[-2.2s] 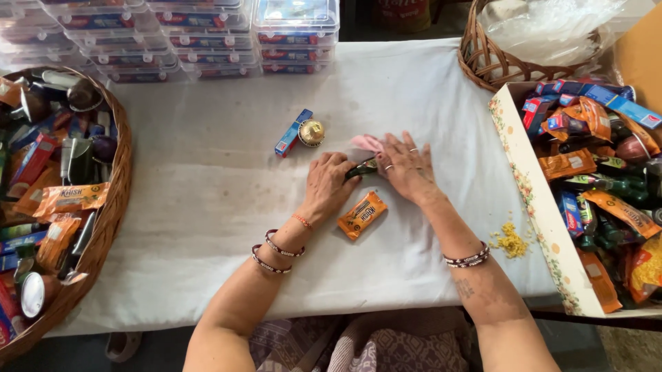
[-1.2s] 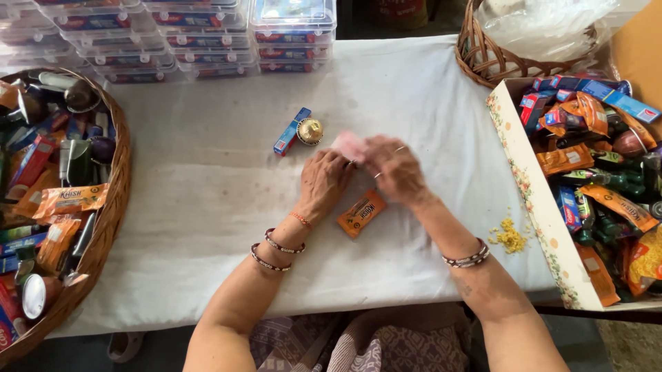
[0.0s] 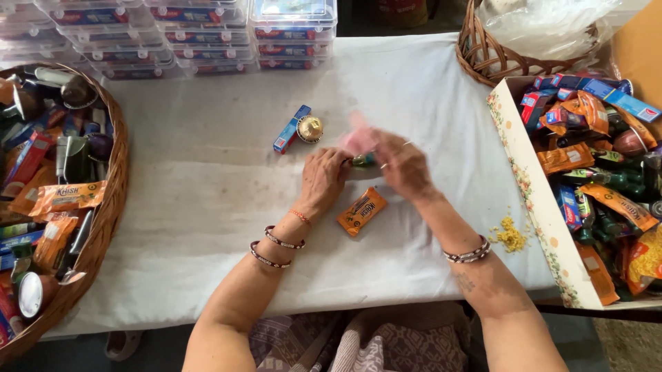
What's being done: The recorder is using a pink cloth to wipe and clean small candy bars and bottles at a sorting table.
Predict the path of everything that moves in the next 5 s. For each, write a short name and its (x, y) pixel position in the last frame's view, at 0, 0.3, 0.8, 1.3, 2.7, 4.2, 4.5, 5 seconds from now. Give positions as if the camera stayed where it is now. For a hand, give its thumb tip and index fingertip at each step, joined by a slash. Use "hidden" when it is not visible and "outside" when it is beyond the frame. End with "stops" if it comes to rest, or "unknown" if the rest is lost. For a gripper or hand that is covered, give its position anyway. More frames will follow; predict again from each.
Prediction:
pink cloth: (360, 137) (357, 145) (343, 157) (385, 122) (340, 164) (376, 120) (354, 137) (390, 119)
small dark green bottle: (360, 160) (353, 161) (359, 155) (366, 149) (378, 157) (371, 134) (354, 158) (338, 148)
left hand: (347, 166)/(348, 159) (351, 169)/(350, 158) (350, 169)/(352, 162) (352, 169)/(349, 153) (358, 168)/(347, 145) (345, 153)/(340, 143) (366, 173)/(360, 163) (341, 150)/(345, 144)
right hand: (382, 148)/(378, 129) (377, 160)/(372, 140) (373, 168)/(361, 150) (395, 143)/(397, 135) (368, 167)/(357, 151) (381, 149)/(379, 137) (368, 159)/(370, 151) (397, 140)/(394, 138)

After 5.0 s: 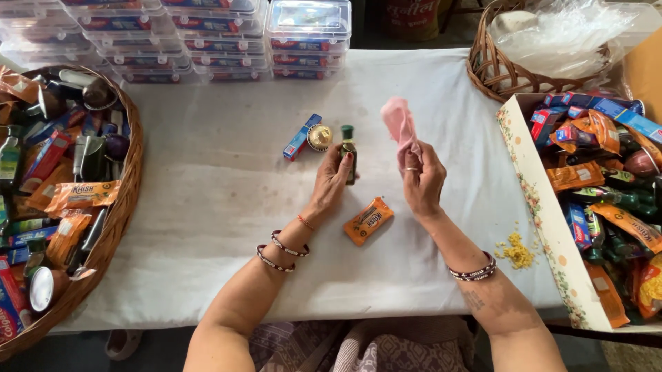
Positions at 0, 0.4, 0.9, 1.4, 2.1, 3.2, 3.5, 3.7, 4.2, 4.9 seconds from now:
pink cloth: (401, 127) (357, 161) (394, 154) (386, 162) (391, 163) (396, 158) (397, 160) (395, 160) (398, 157) (399, 155)
small dark green bottle: (349, 154) (361, 184) (376, 171) (368, 182) (371, 178) (374, 173) (375, 175) (374, 172) stops
left hand: (352, 157)/(356, 151) (365, 172)/(368, 179) (373, 178)/(370, 168) (365, 170)/(364, 191) (366, 175)/(368, 171) (372, 181)/(372, 168) (365, 170)/(370, 168) (365, 172)/(370, 167) (361, 166)/(367, 163) (362, 167)/(368, 165)
right hand: (408, 149)/(405, 146) (371, 172)/(375, 159) (401, 150)/(408, 164) (378, 173)/(401, 180) (391, 158)/(398, 170) (401, 146)/(399, 157) (401, 151)/(401, 160) (398, 152)/(402, 162) (404, 150)/(405, 159) (404, 150)/(408, 160)

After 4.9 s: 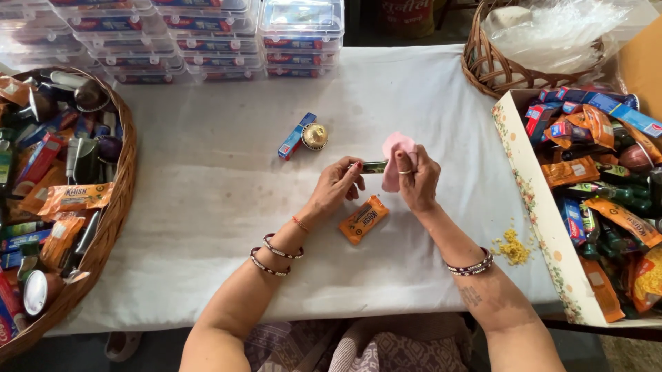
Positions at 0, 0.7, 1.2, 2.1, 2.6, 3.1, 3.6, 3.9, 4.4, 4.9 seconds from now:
pink cloth: (395, 154) (389, 157) (391, 159) (389, 160) (389, 160) (387, 163) (389, 161) (401, 147) (397, 151) (370, 150)
small dark green bottle: (373, 166) (370, 174) (370, 170) (372, 176) (368, 176) (371, 176) (371, 177) (372, 169) (361, 151) (376, 153)
left hand: (359, 166)/(365, 164) (359, 167)/(365, 170) (369, 177)/(367, 158) (367, 174)/(374, 167) (369, 177)/(372, 161) (371, 182)/(375, 167) (367, 174)/(371, 171) (366, 178)/(369, 161) (353, 160)/(351, 146) (360, 183)/(366, 162)
right hand: (400, 149)/(405, 159) (392, 154)/(402, 168) (396, 147)/(398, 161) (392, 153)/(401, 166) (393, 150)/(398, 164) (391, 149)/(391, 161) (389, 155)/(399, 167) (412, 139)/(402, 146) (412, 137)/(403, 147) (375, 164)/(368, 152)

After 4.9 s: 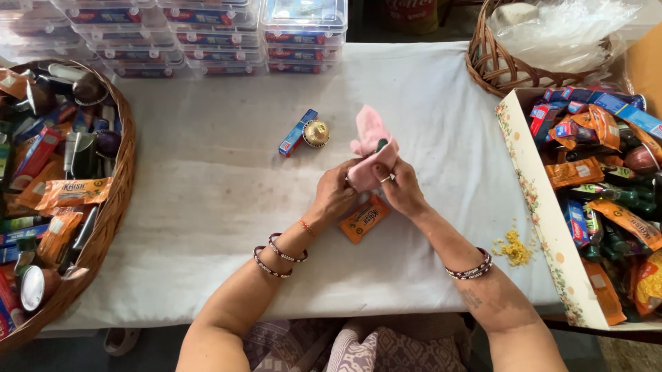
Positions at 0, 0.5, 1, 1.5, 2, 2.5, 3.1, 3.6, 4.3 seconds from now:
pink cloth: (370, 148) (370, 148) (382, 144) (376, 151) (386, 153) (394, 159) (377, 167) (372, 169) (374, 173)
small dark green bottle: (376, 151) (366, 167) (380, 179) (388, 203) (390, 201) (362, 142) (370, 160) (362, 164) (362, 166)
left hand: (360, 181)/(367, 161) (355, 169)/(354, 147) (375, 185)/(373, 163) (374, 203)/(380, 179) (370, 199)/(381, 183) (357, 162)/(353, 153) (354, 169)/(353, 148) (358, 166)/(357, 148) (353, 157)/(348, 160)
right hand: (376, 162)/(369, 150) (377, 163)/(383, 162) (386, 161)/(392, 137) (387, 161)/(382, 145) (397, 154)/(399, 145) (405, 154)/(397, 141) (370, 169)/(373, 151) (362, 177)/(366, 154) (365, 175)/(366, 157)

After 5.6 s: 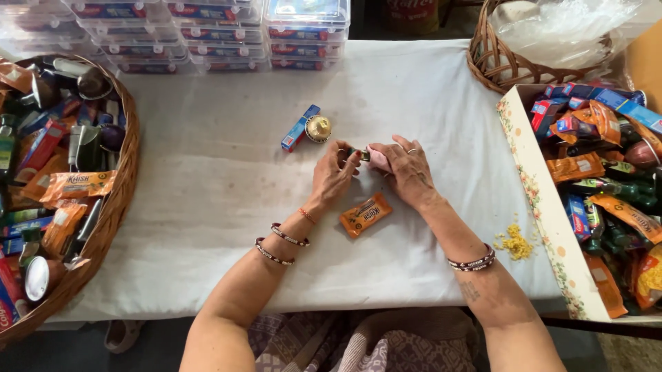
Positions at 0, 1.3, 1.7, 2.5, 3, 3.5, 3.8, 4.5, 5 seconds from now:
pink cloth: (379, 159) (371, 164) (385, 161) (373, 158) (385, 158) (398, 147) (416, 138) (360, 167) (399, 135)
small dark green bottle: (363, 155) (354, 161) (364, 157) (359, 163) (359, 152) (347, 142) (352, 146) stops
orange Khisk packet: (365, 214) (365, 214) (365, 214) (365, 214) (365, 214) (365, 214) (378, 209) (366, 195) (369, 164)
left hand: (359, 153)/(352, 151) (366, 160)/(358, 155) (357, 150)/(349, 154) (367, 163)/(361, 155) (346, 143)/(342, 143) (345, 148)/(341, 139) (388, 217)/(391, 193) (338, 149)/(372, 164) (375, 177)/(380, 148)
right hand: (382, 170)/(373, 146) (380, 171)/(369, 145) (381, 168)/(378, 150) (373, 161)/(372, 144) (388, 170)/(382, 145) (404, 160)/(403, 135) (421, 149)/(427, 110) (354, 186)/(351, 151) (399, 141)/(401, 139)

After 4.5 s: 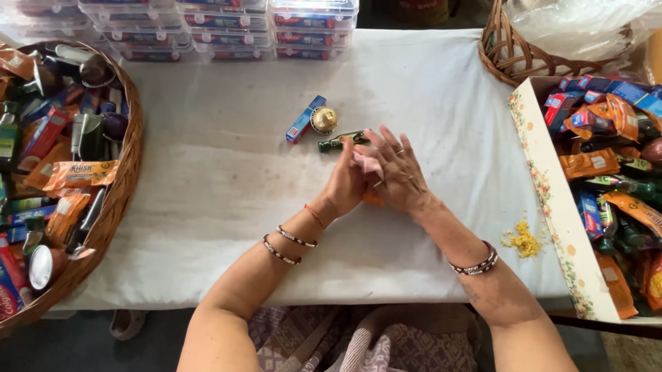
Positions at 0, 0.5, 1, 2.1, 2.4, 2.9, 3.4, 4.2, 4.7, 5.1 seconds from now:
pink cloth: (367, 162) (408, 131) (397, 137) (404, 152) stops
orange Khisk packet: (372, 191) (376, 159) (340, 162) hidden hidden hidden hidden hidden hidden hidden
left hand: (345, 143)/(379, 159) (382, 173)/(388, 144) (344, 139)/(339, 112) (370, 170)/(370, 152) stops
right hand: (360, 182)/(358, 146) (407, 137)/(409, 134) (395, 147)/(402, 126) (507, 238)/(512, 218) (525, 241)/(517, 227) (525, 234)/(521, 224) (490, 334)/(483, 331) (443, 271)/(457, 236) (424, 317)/(422, 307) (380, 297)/(363, 274)

